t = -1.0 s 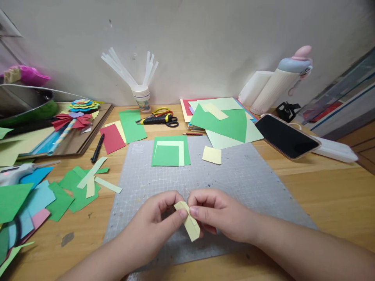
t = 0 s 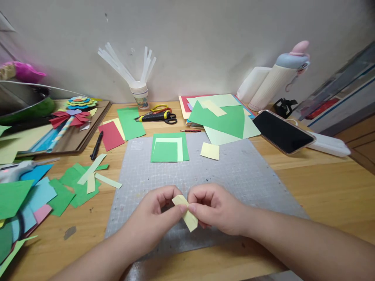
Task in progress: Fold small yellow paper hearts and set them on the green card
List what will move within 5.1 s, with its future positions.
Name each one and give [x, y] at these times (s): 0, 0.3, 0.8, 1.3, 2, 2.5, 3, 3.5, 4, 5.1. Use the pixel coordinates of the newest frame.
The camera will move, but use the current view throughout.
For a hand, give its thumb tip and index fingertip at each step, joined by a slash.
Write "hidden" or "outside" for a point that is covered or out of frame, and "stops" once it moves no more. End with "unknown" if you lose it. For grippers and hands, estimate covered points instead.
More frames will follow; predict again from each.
folded pale yellow paper: [186, 212] [185, 205] [188, 209] [185, 209] [185, 204] [186, 205] [188, 205] [191, 211] [187, 206] [188, 202]
left hand: [191, 205]/[184, 213] [189, 199]/[182, 210] [188, 204]/[180, 210] [186, 201]/[180, 210] [185, 197]/[180, 206] [186, 198]/[180, 208] [188, 200]/[182, 212] [189, 203]/[183, 214] [186, 198]/[180, 208] [188, 200]/[183, 210]
right hand: [185, 210]/[198, 217] [187, 204]/[193, 212] [192, 205]/[197, 212] [188, 208]/[193, 215] [184, 198]/[189, 204] [183, 199]/[190, 205] [188, 202]/[192, 208] [189, 205]/[194, 212] [185, 204]/[191, 207] [187, 204]/[191, 202]

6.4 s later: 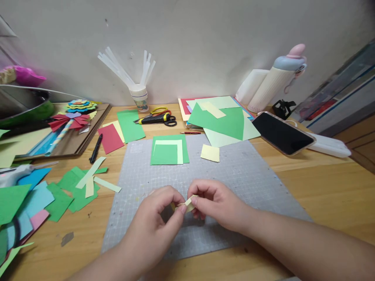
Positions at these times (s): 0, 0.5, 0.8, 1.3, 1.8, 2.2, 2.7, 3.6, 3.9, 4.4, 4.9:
folded pale yellow paper: [189, 205] [189, 204] [188, 205] [188, 206] [187, 208] [186, 206] [193, 214] [189, 195] [193, 200] stops
left hand: [186, 205]/[186, 215] [186, 204]/[185, 209] [190, 203]/[185, 208] [189, 202]/[186, 206] [189, 202]/[183, 209] [188, 200]/[182, 209] [191, 209]/[187, 218] [185, 197]/[181, 203] [189, 201]/[185, 210] [192, 202]/[189, 204] [191, 201]/[188, 207]
right hand: [188, 201]/[193, 205] [189, 201]/[193, 206] [190, 202]/[194, 209] [191, 205]/[196, 213] [190, 206]/[197, 215] [188, 204]/[193, 211] [187, 205]/[193, 210] [187, 198]/[193, 209] [184, 206]/[194, 210] [187, 198]/[195, 206] [188, 200]/[195, 211]

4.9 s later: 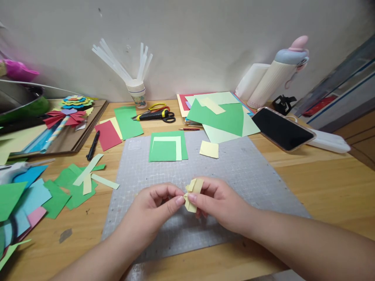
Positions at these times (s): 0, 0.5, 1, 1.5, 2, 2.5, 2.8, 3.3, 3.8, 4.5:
folded pale yellow paper: [193, 194] [192, 197] [190, 198] [190, 201] [191, 204] [195, 207] [196, 208] [196, 210] stops
left hand: [188, 197]/[186, 203] [187, 198]/[183, 207] [183, 200]/[179, 208] [188, 203]/[183, 219] [187, 200]/[182, 210] [192, 202]/[188, 208] [193, 205]/[188, 210] [194, 209]/[187, 212] [193, 210]/[186, 213] [188, 205]/[184, 213]
right hand: [185, 196]/[193, 207] [185, 198]/[195, 208] [183, 206]/[193, 212] [184, 209]/[189, 215] [181, 208]/[197, 214] [188, 208]/[199, 212] [188, 210]/[201, 214] [187, 208]/[203, 216] [187, 209]/[202, 217] [187, 209]/[200, 217]

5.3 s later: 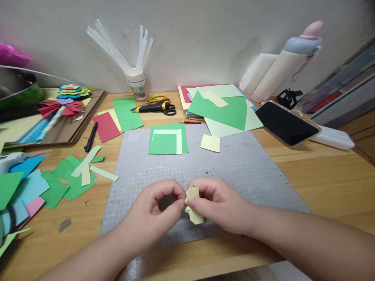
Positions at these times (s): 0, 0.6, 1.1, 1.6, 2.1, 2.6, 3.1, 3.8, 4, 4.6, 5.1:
folded pale yellow paper: [193, 205] [192, 205] [193, 199] [193, 204] [193, 207] [189, 211] [192, 196] [194, 196] [191, 198] [194, 191] [194, 194]
left hand: [187, 201]/[182, 210] [182, 201]/[182, 210] [191, 196]/[187, 198] [191, 195]/[186, 202] [189, 196]/[183, 211] [189, 199]/[181, 213] [187, 195]/[182, 206] [187, 198]/[183, 209] [185, 203]/[179, 213] [188, 189]/[186, 199] [192, 197]/[185, 200]
right hand: [186, 204]/[198, 208] [187, 200]/[197, 212] [186, 196]/[197, 205] [186, 201]/[199, 210] [185, 201]/[196, 210] [183, 207]/[195, 217] [184, 200]/[193, 208] [188, 200]/[199, 209] [187, 203]/[200, 213] [186, 193]/[191, 204] [183, 200]/[197, 208]

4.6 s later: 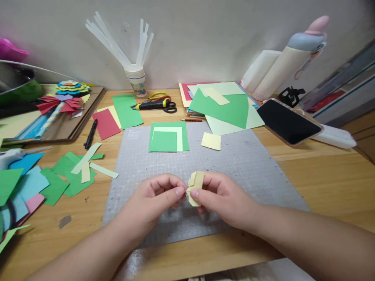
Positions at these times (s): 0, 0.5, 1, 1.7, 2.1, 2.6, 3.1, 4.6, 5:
folded pale yellow paper: [195, 189] [194, 191] [194, 191] [190, 203] [199, 195] [186, 191] [184, 190] [188, 192] [189, 188]
left hand: [189, 187]/[186, 196] [193, 194]/[185, 198] [190, 190]/[185, 204] [194, 202]/[180, 211] [185, 198]/[190, 188] [181, 190]/[177, 197] [182, 187]/[183, 192] [187, 186]/[183, 193] [179, 184]/[180, 187]
right hand: [186, 191]/[192, 201] [183, 198]/[197, 205] [186, 197]/[191, 207] [185, 208]/[192, 212] [196, 193]/[212, 210] [187, 183]/[189, 182] [189, 189]/[190, 192] [188, 190]/[191, 192] [191, 187]/[196, 191]

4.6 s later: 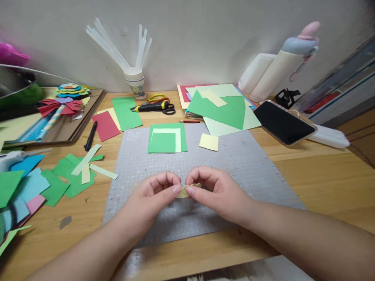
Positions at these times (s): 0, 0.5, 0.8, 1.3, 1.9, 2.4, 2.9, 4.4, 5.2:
folded pale yellow paper: [185, 191] [186, 188] [187, 191] [187, 191] [180, 183] [188, 180] [184, 179] stops
left hand: [184, 186]/[181, 192] [177, 184]/[178, 186] [179, 190]/[185, 188] [174, 194]/[182, 194] [168, 191]/[177, 189] [179, 188]/[176, 185] [183, 188]/[175, 193] [184, 187]/[178, 196] [182, 188]/[175, 196]
right hand: [185, 190]/[189, 191] [189, 186]/[193, 190] [189, 192]/[193, 196] [188, 198]/[188, 186] [189, 175]/[188, 217] [188, 181]/[183, 201] [186, 185]/[187, 198] [179, 191]/[186, 194] [179, 190]/[184, 195]

